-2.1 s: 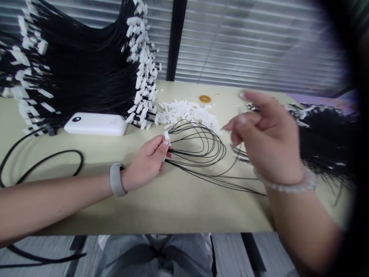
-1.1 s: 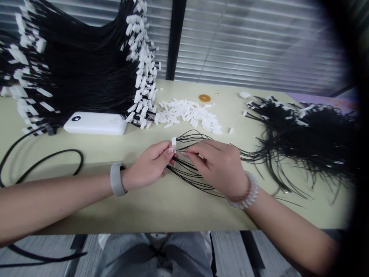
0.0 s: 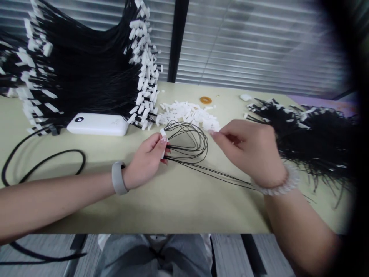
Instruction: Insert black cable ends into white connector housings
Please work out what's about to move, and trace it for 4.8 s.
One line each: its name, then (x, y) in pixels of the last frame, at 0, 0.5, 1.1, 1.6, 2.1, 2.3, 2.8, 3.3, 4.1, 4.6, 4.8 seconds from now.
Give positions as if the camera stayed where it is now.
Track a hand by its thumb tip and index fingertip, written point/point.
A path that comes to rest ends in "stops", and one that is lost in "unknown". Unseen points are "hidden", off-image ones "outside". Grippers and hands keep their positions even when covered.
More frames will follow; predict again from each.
looped black cable bundle with white connectors: (186, 148) (185, 147) (185, 150) (190, 149) (192, 153) (189, 157) (187, 161) (187, 162) (187, 158) (187, 145) (185, 142)
left hand: (168, 137)/(169, 147) (171, 141)/(170, 151) (172, 142)/(171, 153) (171, 141)/(171, 153) (171, 142)/(171, 153) (172, 143)/(171, 154) (176, 149)/(176, 158) (177, 150)/(176, 159) (175, 150)/(174, 158) (167, 137)/(166, 147) (165, 136)/(165, 145)
right hand: (212, 138)/(221, 147) (184, 164)/(183, 171) (190, 161)/(192, 167) (224, 135)/(218, 128) (242, 125)/(240, 107) (197, 148)/(194, 150) (189, 150)/(190, 159) (188, 153)/(190, 160) (190, 148)/(189, 151) (223, 160)/(238, 168) (216, 171)/(237, 172)

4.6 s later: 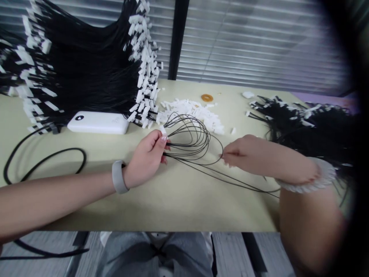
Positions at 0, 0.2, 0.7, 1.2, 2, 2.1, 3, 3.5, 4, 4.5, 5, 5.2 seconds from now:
looped black cable bundle with white connectors: (188, 143) (187, 141) (187, 140) (185, 134) (187, 136) (186, 137) (191, 154) (188, 162) (187, 163) (187, 162) (186, 161) (184, 155)
left hand: (168, 136)/(167, 146) (167, 134)/(166, 143) (166, 134)/(167, 143) (165, 134)/(165, 142) (167, 135)/(167, 144) (167, 134)/(166, 145) (172, 139)/(173, 150) (177, 145)/(179, 156) (179, 147)/(180, 158) (180, 149)/(179, 160) (180, 145)/(180, 157) (175, 139)/(175, 151)
right hand: (224, 159)/(240, 167) (217, 170)/(239, 171) (208, 169)/(223, 182) (193, 162)/(190, 170) (191, 163)/(192, 169) (203, 156)/(201, 159) (203, 147)/(201, 149) (196, 152)/(186, 142) (193, 157)/(183, 149) (189, 159)/(185, 161) (190, 156)/(183, 152) (193, 152)/(187, 146)

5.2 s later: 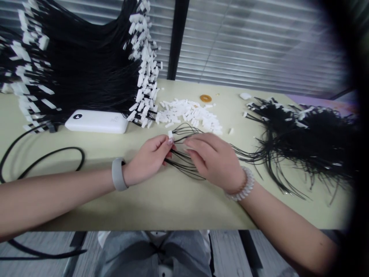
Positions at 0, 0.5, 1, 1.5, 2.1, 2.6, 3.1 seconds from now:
looped black cable bundle with white connectors: (183, 154) (176, 134) (181, 140) (188, 153) (186, 155) (185, 156) (186, 160)
left hand: (174, 138)/(174, 150) (158, 126)/(161, 136) (164, 132)/(167, 142) (172, 142)/(170, 153) (175, 148)/(172, 158) (176, 147)/(174, 158) (178, 150)/(176, 161)
right hand: (192, 151)/(186, 145) (204, 147)/(209, 151) unknown

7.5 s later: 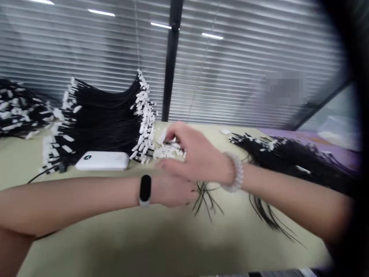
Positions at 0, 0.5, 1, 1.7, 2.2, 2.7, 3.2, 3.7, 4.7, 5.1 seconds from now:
black cable bundle with white connector: (199, 189) (204, 181) (207, 177) (213, 185) (206, 179) (202, 179) (192, 187) (196, 208) (194, 203) (191, 209)
small white connector housing: hidden hidden hidden hidden hidden hidden hidden (181, 196) (178, 193) (176, 187)

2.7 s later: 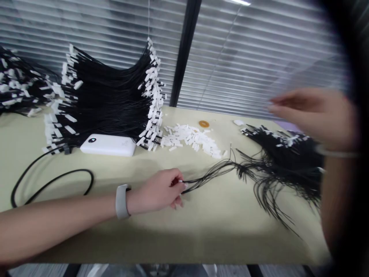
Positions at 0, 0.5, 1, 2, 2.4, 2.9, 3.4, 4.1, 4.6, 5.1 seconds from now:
black cable bundle with white connector: (213, 172) (201, 179) (204, 201) (203, 196) (200, 201) (198, 199) (214, 185) (216, 186) (211, 187) (207, 189)
small white connector housing: hidden hidden (190, 188) (187, 185) (184, 178) (185, 177) (184, 174) (182, 170) (181, 167) (181, 167)
left hand: (187, 182)/(183, 188) (184, 180)/(184, 185) (187, 192)/(183, 200) (186, 190)/(179, 195) (183, 183)/(176, 191) (184, 182)/(179, 193) (184, 179)/(177, 189) (183, 174)/(179, 185) (181, 172)/(180, 181) (181, 172)/(179, 181)

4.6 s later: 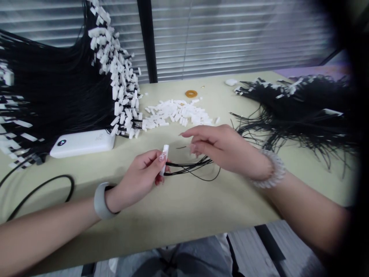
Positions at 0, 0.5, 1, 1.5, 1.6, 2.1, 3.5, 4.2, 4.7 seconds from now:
black cable bundle with white connector: (201, 164) (196, 166) (197, 166) (196, 165) (196, 165) (196, 165) (195, 167) (193, 170) (191, 178)
small white connector housing: (166, 150) (165, 150) (166, 150) (165, 149) (165, 149) (165, 149) (166, 150) (168, 153) (171, 159)
left hand: (166, 155)/(168, 165) (165, 155)/(167, 165) (166, 155)/(168, 165) (165, 154)/(168, 163) (165, 155)/(168, 163) (165, 154)/(168, 163) (166, 153)/(168, 164) (170, 158)/(169, 170) (174, 166)/(170, 177)
right hand: (194, 143)/(182, 138) (185, 148)/(183, 147) (186, 147)/(183, 138) (187, 145)/(184, 137) (188, 145)/(184, 136) (185, 144)/(182, 139) (187, 147)/(180, 145) (188, 148)/(177, 147) (187, 152)/(172, 152)

